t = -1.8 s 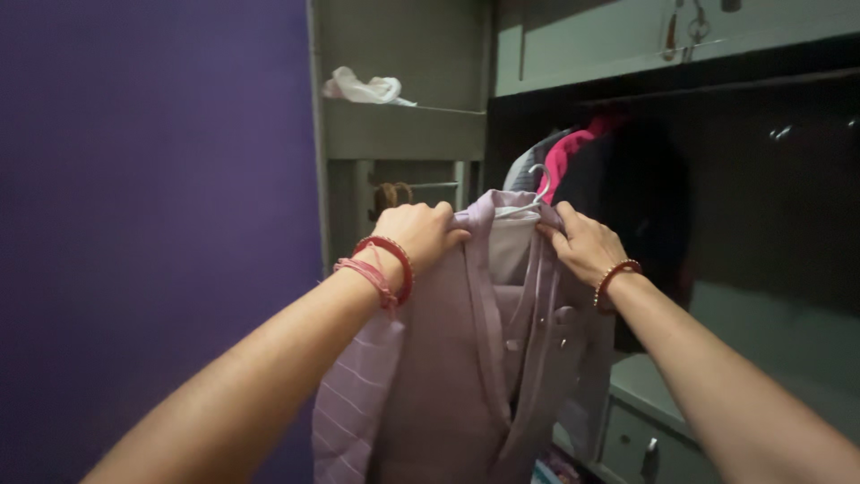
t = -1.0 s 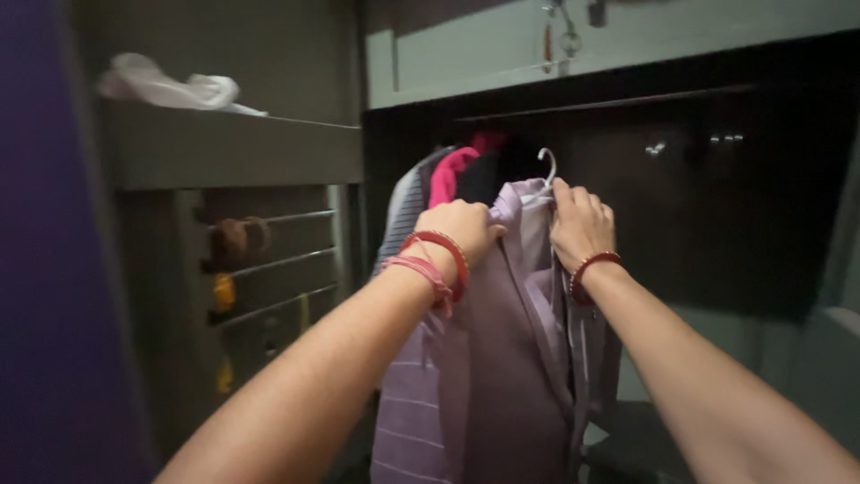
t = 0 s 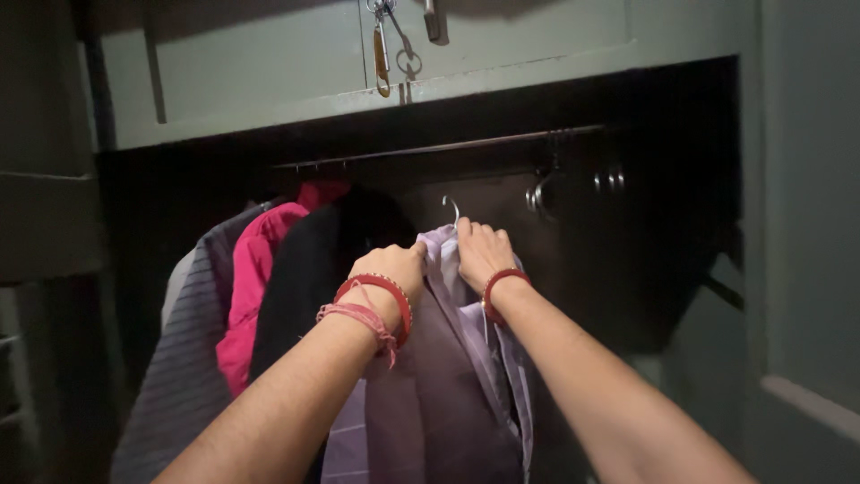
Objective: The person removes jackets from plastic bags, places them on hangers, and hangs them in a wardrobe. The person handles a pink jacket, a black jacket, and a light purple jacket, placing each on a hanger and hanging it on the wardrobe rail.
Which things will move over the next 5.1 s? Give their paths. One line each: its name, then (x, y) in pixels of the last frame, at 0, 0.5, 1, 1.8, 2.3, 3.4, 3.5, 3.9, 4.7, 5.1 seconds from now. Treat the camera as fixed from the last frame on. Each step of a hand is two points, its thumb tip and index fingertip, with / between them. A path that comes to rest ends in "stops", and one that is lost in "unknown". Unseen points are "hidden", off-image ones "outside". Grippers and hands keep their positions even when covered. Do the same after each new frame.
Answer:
light purple jacket on a hanger: (433, 383) (433, 342) (442, 316) (394, 315) (405, 324) (420, 314) (422, 321) (441, 331) stops
left hand: (407, 267)/(419, 253) (413, 245)/(424, 236) (431, 189)/(429, 189) (368, 202)/(381, 192) (407, 284)/(403, 261) (441, 440)/(447, 430) (450, 429)/(459, 421) (410, 437)/(416, 422) outside unknown
right hand: (470, 250)/(466, 234) (460, 231)/(460, 222) (467, 185)/(468, 182) (418, 195)/(414, 185) (445, 223)/(452, 216) (471, 424)/(467, 405) (470, 423)/(472, 409) (473, 370)/(471, 352) outside outside

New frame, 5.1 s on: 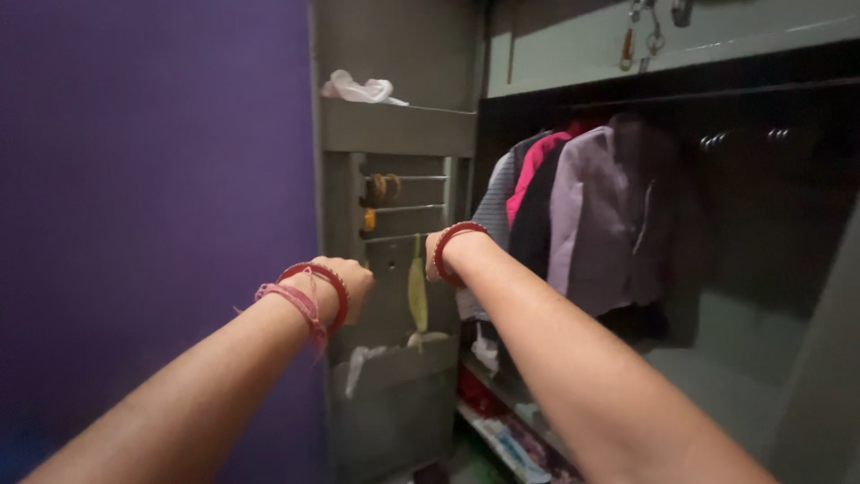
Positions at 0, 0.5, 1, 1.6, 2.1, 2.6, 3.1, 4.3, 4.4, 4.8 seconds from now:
left hand: (348, 304)/(348, 304) outside unknown
right hand: (453, 277)/(456, 272) (377, 427)/(387, 398) outside unknown

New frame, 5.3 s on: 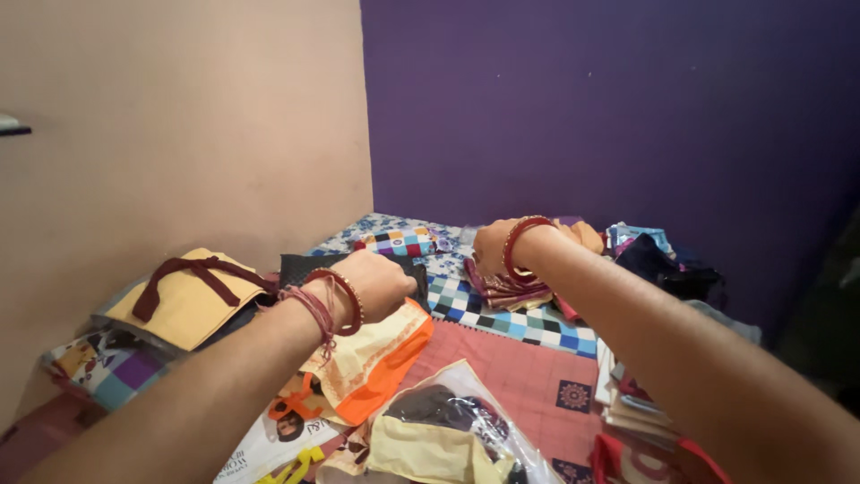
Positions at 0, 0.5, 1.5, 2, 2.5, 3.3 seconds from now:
cream and orange bag: (370, 354) (370, 354) (370, 354) (370, 354) (350, 354) (355, 386)
left hand: (394, 296)/(391, 296) (282, 243)/(282, 245) (264, 253)/(273, 237) (301, 293)/(313, 267) (306, 324)/(315, 301) (306, 353)/(291, 335)
right hand: (483, 269)/(491, 266) (375, 252)/(397, 245) (304, 278)/(318, 267) (320, 309)/(340, 291) (311, 357)/(331, 347) (352, 374)/(392, 392)

